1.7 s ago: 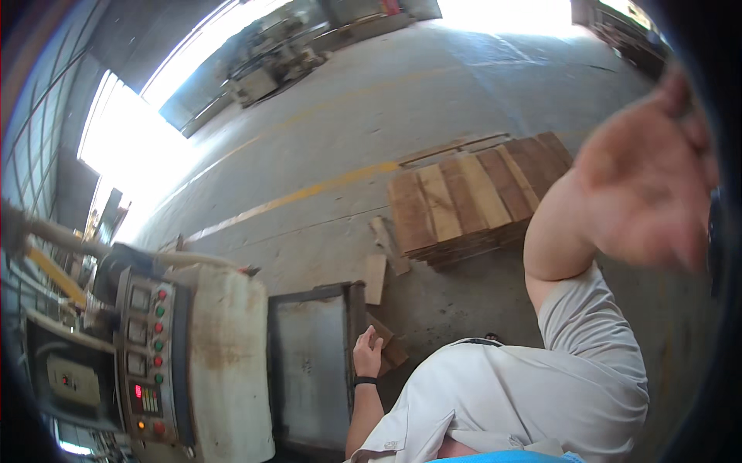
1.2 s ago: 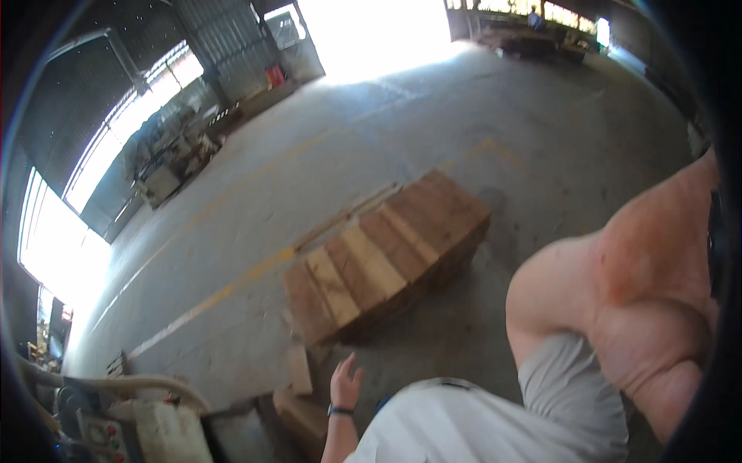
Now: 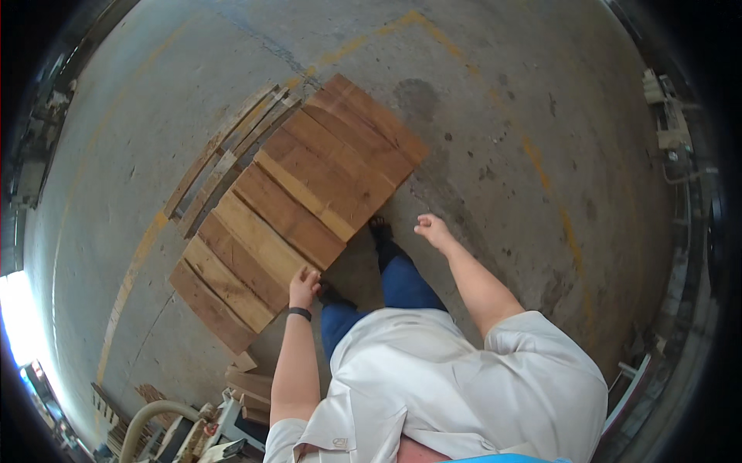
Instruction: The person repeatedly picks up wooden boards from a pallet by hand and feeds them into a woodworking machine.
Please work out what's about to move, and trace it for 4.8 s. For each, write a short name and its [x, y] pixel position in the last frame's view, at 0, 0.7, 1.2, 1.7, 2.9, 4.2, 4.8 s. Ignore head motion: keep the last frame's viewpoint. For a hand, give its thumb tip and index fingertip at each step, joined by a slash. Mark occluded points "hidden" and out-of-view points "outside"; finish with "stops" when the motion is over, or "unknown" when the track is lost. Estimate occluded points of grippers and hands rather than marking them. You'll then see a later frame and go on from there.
wide brown wooden board: [328, 171] [316, 175] [323, 172] [299, 144] [240, 205] outside outside
wide reddish board with dark grain streak: [369, 127] [353, 129] [365, 126] [349, 103] [307, 141] [303, 428] outside
left hand: [316, 272]/[308, 266] [357, 237]/[343, 241] [354, 234]/[346, 238] [289, 197]/[293, 192] [235, 250]/[239, 243] outside outside
right hand: [416, 231]/[419, 220] [407, 165]/[417, 144] [421, 158]/[424, 152] [408, 111]/[402, 114] [372, 147]/[362, 145] [374, 401]/[350, 389] outside/[287, 459]

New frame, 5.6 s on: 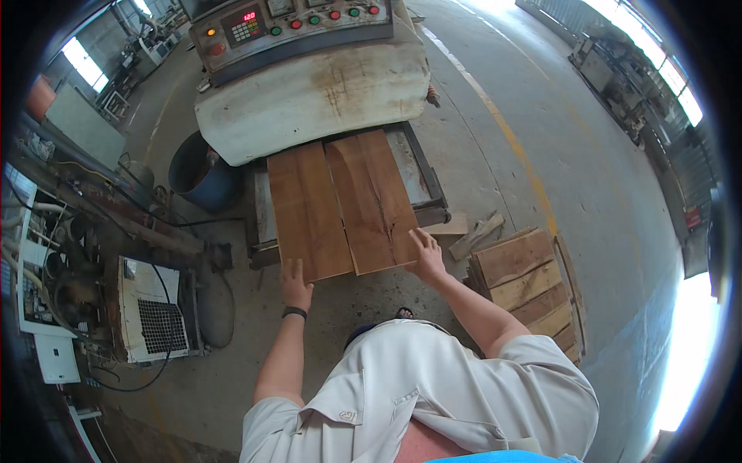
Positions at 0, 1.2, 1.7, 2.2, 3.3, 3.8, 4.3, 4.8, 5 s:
wide brown wooden board: [307, 212] [311, 169] [308, 165] [313, 156] hidden hidden hidden hidden hidden
wide reddish board with dark grain streak: [373, 200] [369, 156] [365, 152] [367, 147] hidden hidden hidden hidden hidden
left hand: [314, 281]/[303, 256] [308, 209]/[307, 188] [305, 193]/[303, 172] [307, 178]/[304, 158] [434, 308]/[445, 298] [473, 304]/[481, 297] [482, 267]/[483, 261] [477, 261]/[477, 247] [474, 262]/[473, 248]
right hand: [413, 264]/[420, 234] [386, 183]/[383, 172] [383, 170]/[380, 161] [382, 165]/[377, 153] [404, 414]/[406, 415] [445, 383]/[448, 383] [493, 337]/[490, 343] [510, 330]/[501, 348] [507, 326]/[500, 343]

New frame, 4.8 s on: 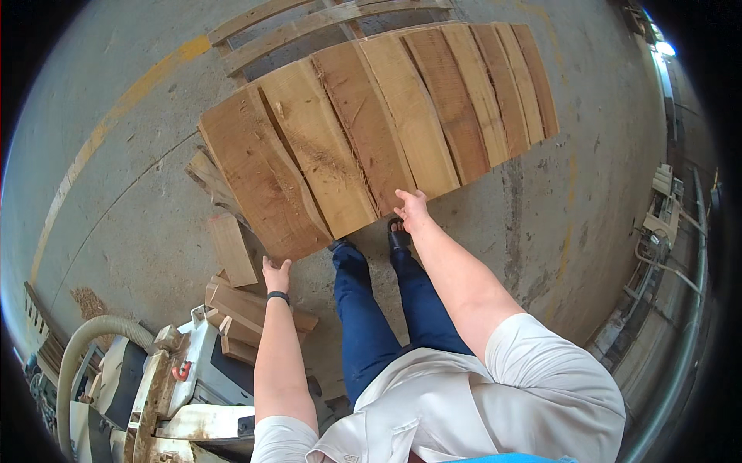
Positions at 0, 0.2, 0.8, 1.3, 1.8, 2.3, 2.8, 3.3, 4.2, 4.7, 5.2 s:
brown board with wavy edge: [262, 175] [262, 178] [251, 186] [260, 181] [244, 206] [176, 164] [182, 206] [251, 406] outside outside outside
pale board with rough bark edge: [319, 148] [319, 148] [319, 148] [311, 156] [306, 159] [259, 61] [275, 96] [345, 218] outside outside outside
narrow reddish-brown board: [364, 127] [360, 126] [346, 132] [356, 170] stops
left hand: [286, 261]/[262, 255] [287, 261]/[264, 257] [277, 263]/[260, 257] [280, 263]/[268, 257] [259, 282]/[259, 266] [153, 230]/[166, 217] [174, 236]/[178, 224] [297, 415]/[276, 390] outside [371, 453]/[360, 450] [377, 445]/[359, 458]
right hand: [394, 191]/[416, 190] [387, 199]/[410, 194] [392, 202]/[404, 194] [359, 218]/[363, 214] [378, 205]/[374, 193] [314, 35]/[306, 42] [332, 94]/[325, 93] [448, 249]/[434, 212] [415, 436]/[386, 426] [369, 441]/[351, 456] [357, 436]/[338, 449]

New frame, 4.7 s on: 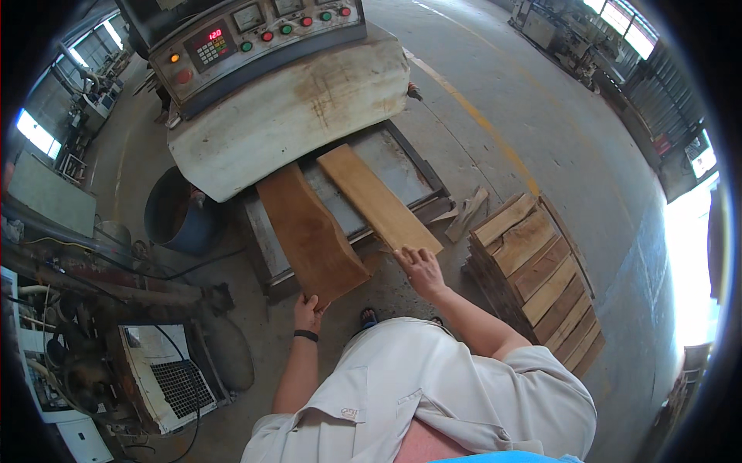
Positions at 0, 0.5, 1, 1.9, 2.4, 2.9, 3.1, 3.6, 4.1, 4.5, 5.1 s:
brown board with wavy edge: [311, 235] [307, 231] [306, 231] [305, 225] [300, 209] [300, 197] [299, 194] [295, 189] [294, 183] [291, 179] hidden
pale board with rough bark edge: [378, 205] [359, 204] [370, 210] [358, 206] [340, 186] [336, 171] [336, 168] [331, 162] [333, 155] stops
left hand: [317, 295]/[311, 284] [332, 302]/[313, 277] [334, 295]/[326, 270] [333, 293]/[325, 265] [321, 262]/[314, 232] [320, 240]/[313, 212] [317, 232]/[310, 205] [307, 218]/[300, 193] [301, 203]/[293, 180] [338, 179]/[341, 179] [372, 155]/[379, 156]
right hand: [411, 274]/[399, 251] [397, 268]/[385, 243] [423, 269]/[410, 248] [405, 264]/[394, 243] [371, 218]/[357, 202] [360, 188]/[349, 179] [359, 183]/[346, 174] [354, 177]/[341, 162] [367, 190]/[360, 179] [427, 258]/[425, 253] [445, 357]/[448, 355]

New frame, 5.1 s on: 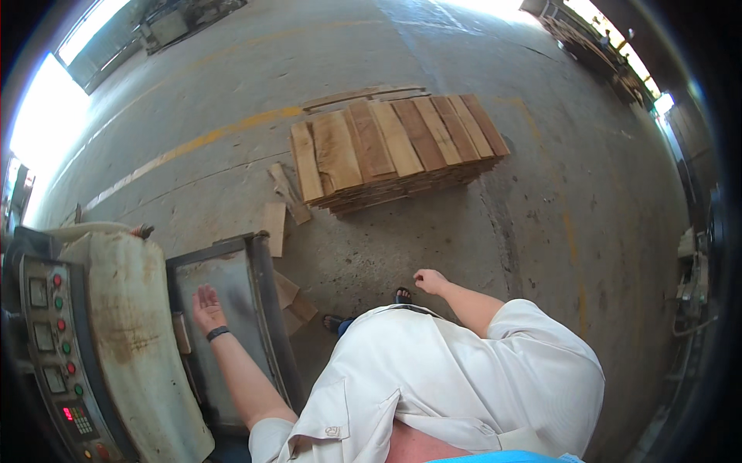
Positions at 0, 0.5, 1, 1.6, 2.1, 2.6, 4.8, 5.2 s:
narrow reddish-brown board: [370, 141] [370, 141] [370, 141] [373, 139] [373, 140] [368, 115] [290, 305] [284, 423]
narrow pale yellow board: [395, 138] [395, 138] [395, 138] [395, 138] [399, 135] [392, 112] [322, 214] [257, 289]
left hand: [195, 297]/[198, 288] [338, 264]/[336, 263] [350, 211]/[348, 214] [375, 186]/[362, 185] [379, 188]/[364, 188] [365, 151]/[366, 152] [340, 338]/[329, 331] [335, 410]/[327, 414]
right hand: [417, 283]/[417, 278] [474, 294]/[474, 291] [449, 235]/[450, 233] [418, 182]/[431, 178] [418, 183]/[424, 184] [413, 146]/[412, 149] [387, 191]/[373, 189] [322, 268]/[305, 258]

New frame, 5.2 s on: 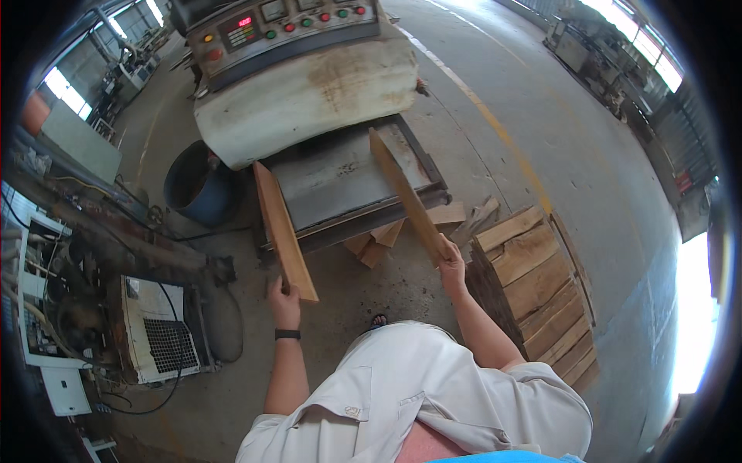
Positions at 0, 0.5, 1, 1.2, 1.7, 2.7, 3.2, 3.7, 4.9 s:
narrow reddish-brown board: [284, 231] [302, 214] [300, 213] [303, 200] [298, 180] [293, 170] [291, 164] [287, 159] hidden
narrow pale yellow board: [408, 198] [374, 190] [364, 190] [362, 182] [346, 166] [333, 151] [337, 145] [337, 145] hidden
left hand: [298, 282]/[291, 275] [334, 267]/[322, 253] [322, 281]/[317, 250] [324, 265]/[319, 235] [312, 222]/[309, 196] [304, 194]/[301, 170] [310, 179]/[306, 161] [334, 148]/[338, 152] [484, 312]/[485, 308]
right hand: [438, 255]/[444, 238] [395, 259]/[382, 237] [404, 247]/[388, 227] [393, 235]/[379, 218] [365, 196]/[352, 184] [344, 164]/[340, 154] [383, 200]/[380, 189] [427, 292]/[429, 289] [433, 416]/[435, 415]

